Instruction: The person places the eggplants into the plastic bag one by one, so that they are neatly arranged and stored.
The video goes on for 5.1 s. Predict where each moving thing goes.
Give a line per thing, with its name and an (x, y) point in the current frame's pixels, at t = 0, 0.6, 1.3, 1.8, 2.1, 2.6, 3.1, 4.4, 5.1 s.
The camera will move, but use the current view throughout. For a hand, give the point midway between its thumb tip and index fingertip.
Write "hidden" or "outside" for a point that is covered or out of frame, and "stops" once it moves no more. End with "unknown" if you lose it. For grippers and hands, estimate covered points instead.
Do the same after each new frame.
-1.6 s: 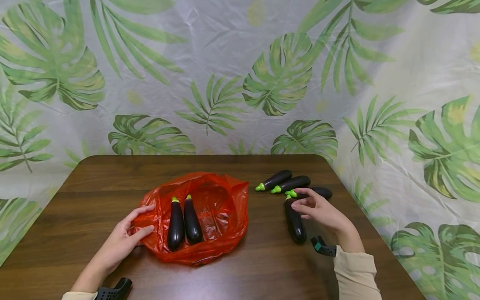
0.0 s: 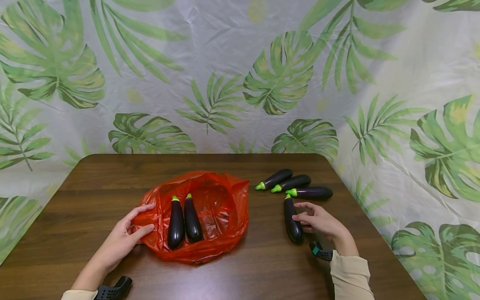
dark purple eggplant with green stem: (293, 220) (291, 219) (292, 199) (281, 182) (272, 176) (254, 167) (236, 168) (192, 191) (198, 202)
right hand: (297, 210) (297, 207) (295, 190) (286, 174) (277, 167) (259, 159) (240, 158) (194, 183) (201, 193)

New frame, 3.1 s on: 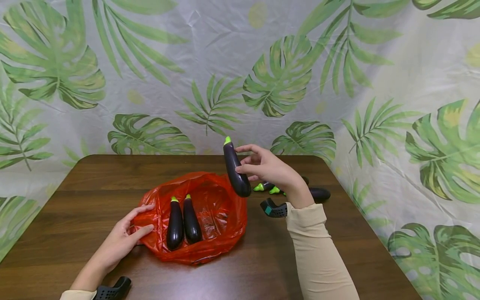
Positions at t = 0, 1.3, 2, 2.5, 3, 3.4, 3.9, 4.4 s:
dark purple eggplant with green stem: (235, 168) (192, 191) (198, 202) (204, 209) (204, 209) (203, 209) (205, 214) (205, 217)
right hand: (239, 159) (194, 183) (200, 194) (204, 201) (203, 199) (203, 199) (204, 204) (205, 207)

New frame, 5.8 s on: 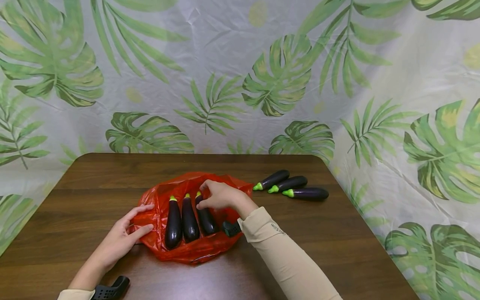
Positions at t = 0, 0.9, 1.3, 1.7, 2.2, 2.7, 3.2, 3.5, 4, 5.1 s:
dark purple eggplant with green stem: (307, 193) (307, 193) (307, 193) (307, 193) (307, 193) (307, 193) (307, 190) (308, 195) (309, 197) (304, 207)
right hand: (203, 197) (218, 170) (248, 164) (274, 166) (295, 173) (305, 180) (309, 186) (311, 189) (312, 194) (305, 205)

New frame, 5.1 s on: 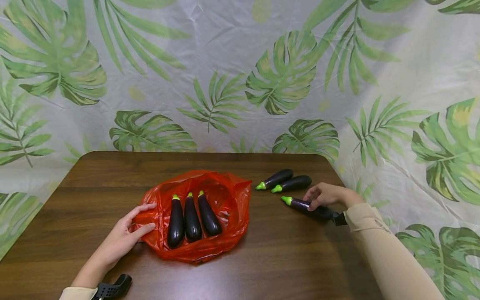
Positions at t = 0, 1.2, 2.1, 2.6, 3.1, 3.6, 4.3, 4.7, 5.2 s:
dark purple eggplant with green stem: (307, 208) (292, 208) (281, 186) (270, 181) (255, 178) (232, 176) (200, 183) (196, 187) (208, 194)
right hand: (309, 205) (295, 204) (285, 180) (273, 173) (261, 171) (238, 168) (206, 177) (203, 182) (213, 188)

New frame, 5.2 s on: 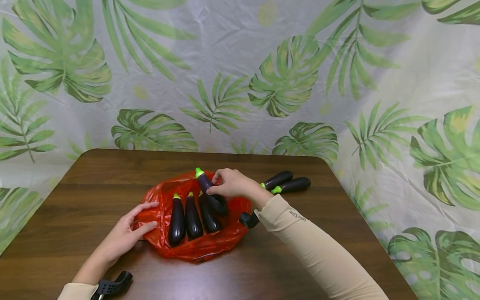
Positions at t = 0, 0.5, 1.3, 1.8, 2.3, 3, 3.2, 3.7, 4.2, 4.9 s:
dark purple eggplant with green stem: (212, 193) (220, 203) (221, 203) (217, 204) (219, 206) (220, 209) stops
right hand: (214, 188) (222, 197) (222, 199) (219, 199) (221, 201) (222, 205) (222, 204) (221, 203) (218, 191) (248, 169)

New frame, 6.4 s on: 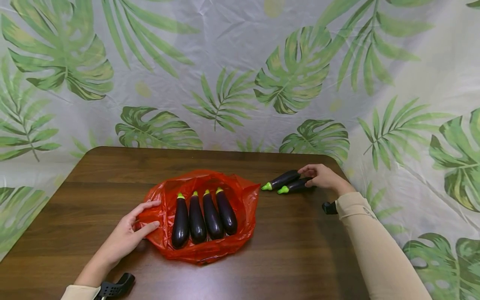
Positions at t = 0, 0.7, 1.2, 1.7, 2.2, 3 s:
dark purple eggplant with green stem: (298, 185) (299, 191) (300, 197) (300, 203) (301, 208) (297, 216)
right hand: (304, 179) (307, 189) (307, 195) (305, 201) (305, 205) (301, 209)

